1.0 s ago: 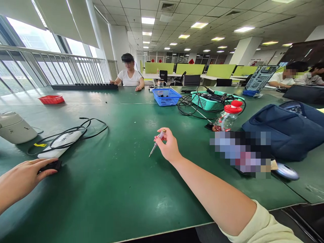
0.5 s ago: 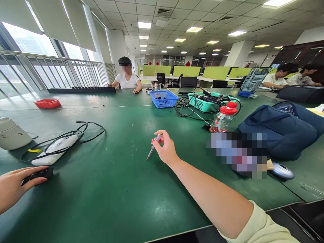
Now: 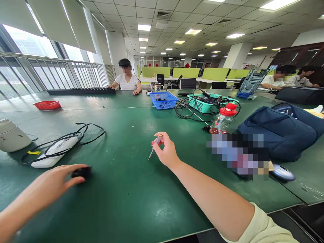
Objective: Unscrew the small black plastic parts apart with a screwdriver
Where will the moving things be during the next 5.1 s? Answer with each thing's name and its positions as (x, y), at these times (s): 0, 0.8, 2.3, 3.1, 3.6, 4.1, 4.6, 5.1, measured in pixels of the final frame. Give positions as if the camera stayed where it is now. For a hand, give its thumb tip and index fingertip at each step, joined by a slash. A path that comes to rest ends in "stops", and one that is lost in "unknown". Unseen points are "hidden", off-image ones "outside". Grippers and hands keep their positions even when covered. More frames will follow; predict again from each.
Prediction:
clear-handled screwdriver: (155, 146) (164, 145) stops
black plastic base plate: (82, 173) (145, 157) (145, 157) (145, 157) (145, 158) stops
left hand: (92, 174)/(96, 165) (147, 160)/(149, 151) (146, 158)/(149, 152) (147, 158)/(150, 152) (147, 160)/(150, 152) (148, 160)/(149, 154) stops
right hand: (153, 142)/(155, 137) (165, 131)/(167, 142) (159, 135)/(159, 146) (161, 134)/(160, 145) (161, 133)/(162, 145) (158, 139)/(163, 148) (164, 130)/(164, 145) (163, 133)/(162, 146)

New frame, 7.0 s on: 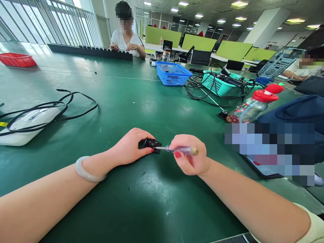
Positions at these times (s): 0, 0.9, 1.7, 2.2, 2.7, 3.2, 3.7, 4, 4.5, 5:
clear-handled screwdriver: (176, 149) (153, 178) (178, 138) (175, 133) (175, 132) (185, 134) (172, 139) (170, 145) (176, 140) (173, 133)
right hand: (173, 149)/(170, 152) (153, 176)/(152, 179) (175, 137)/(172, 140) (173, 130)/(171, 137) (172, 127)/(170, 135) (187, 132)/(185, 123) (173, 141)/(171, 128) (172, 147)/(168, 140) (176, 142)/(180, 127) (165, 136)/(167, 123)

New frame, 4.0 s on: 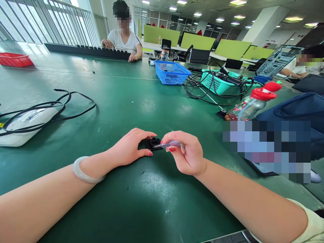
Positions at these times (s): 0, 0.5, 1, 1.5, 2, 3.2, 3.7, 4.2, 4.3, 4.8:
clear-handled screwdriver: (168, 144) (173, 139) (171, 132) (194, 119) (189, 120) (177, 130) (175, 129) (177, 125) stops
black plastic base plate: (150, 144) (151, 145) (151, 141) (142, 130) (146, 137) (147, 143) (148, 147) (149, 151) (148, 151) (115, 156)
small black insert with metal contacts: (175, 136) (175, 136) (175, 136) (175, 136) (175, 135) (163, 141) (157, 146) (157, 151) (156, 151) (126, 154)
square black plastic ring: hidden hidden (158, 143) (153, 144) (153, 144) (151, 142) (153, 146) (153, 150) (152, 150) (121, 154)
left hand: (152, 153)/(156, 137) (153, 152)/(156, 137) (153, 146)/(156, 136) (143, 132)/(147, 125) (147, 139)/(148, 132) (151, 148)/(155, 139) (156, 154)/(160, 138) (156, 157)/(159, 150) (156, 157)/(158, 150) (125, 163)/(124, 152)
right hand: (169, 146)/(165, 140) (173, 141)/(177, 126) (163, 135)/(164, 122) (201, 110)/(209, 102) (191, 113)/(194, 103) (179, 123)/(180, 116) (176, 123)/(179, 116) (182, 113)/(186, 108) (183, 113)/(186, 109) (180, 115)/(181, 108)

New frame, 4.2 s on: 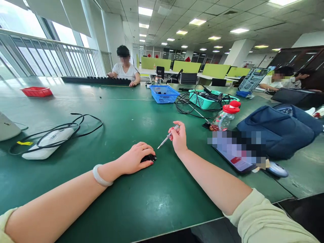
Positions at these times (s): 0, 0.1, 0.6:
black plastic base plate: (147, 159) (146, 159) (121, 163)
small black insert with metal contacts: (154, 159) (153, 159) (128, 162)
square black plastic ring: (150, 158) (150, 158) (125, 162)
left hand: (153, 162)/(155, 157) (153, 163)/(154, 157) (128, 168)/(127, 160)

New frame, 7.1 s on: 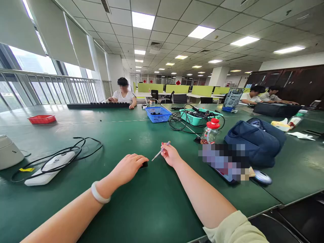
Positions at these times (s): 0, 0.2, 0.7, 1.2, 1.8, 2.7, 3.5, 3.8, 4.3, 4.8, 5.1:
clear-handled screwdriver: (161, 151) (162, 152) (157, 149) (155, 152) (155, 153) (154, 151) (153, 150) (155, 151) (155, 151) (155, 152) (155, 154)
left hand: (142, 164)/(149, 162) (142, 165)/(149, 160) (141, 165)/(144, 157) (140, 164)/(142, 158) (141, 163)/(143, 158) stops
right hand: (161, 143)/(164, 144) (162, 140)/(166, 147) (161, 140)/(159, 148) (155, 146)/(157, 152) (152, 148)/(155, 154) (154, 145)/(155, 150) (155, 145)/(156, 140) (158, 144)/(159, 141) (156, 145)/(159, 144) stops

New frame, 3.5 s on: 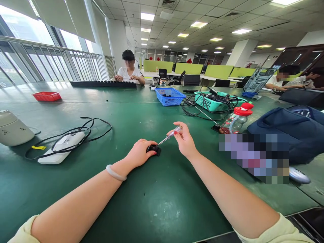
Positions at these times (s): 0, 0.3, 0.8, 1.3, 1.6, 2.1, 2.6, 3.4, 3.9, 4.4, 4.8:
clear-handled screwdriver: (170, 136) (170, 137) (170, 137) (170, 138) (170, 140) (172, 136) (166, 141) (164, 141) (170, 142) (167, 141) (168, 140)
small black insert with metal contacts: hidden hidden hidden hidden (155, 152) (152, 162) stops
right hand: (173, 130)/(173, 124) (175, 129)/(175, 126) (173, 130)/(174, 129) (173, 130)/(175, 132) (174, 130)/(174, 131) (174, 131)/(174, 124) (166, 141)/(163, 134) (166, 142)/(161, 136) (168, 140)/(169, 135) (165, 140)/(166, 138) (167, 138)/(167, 133)

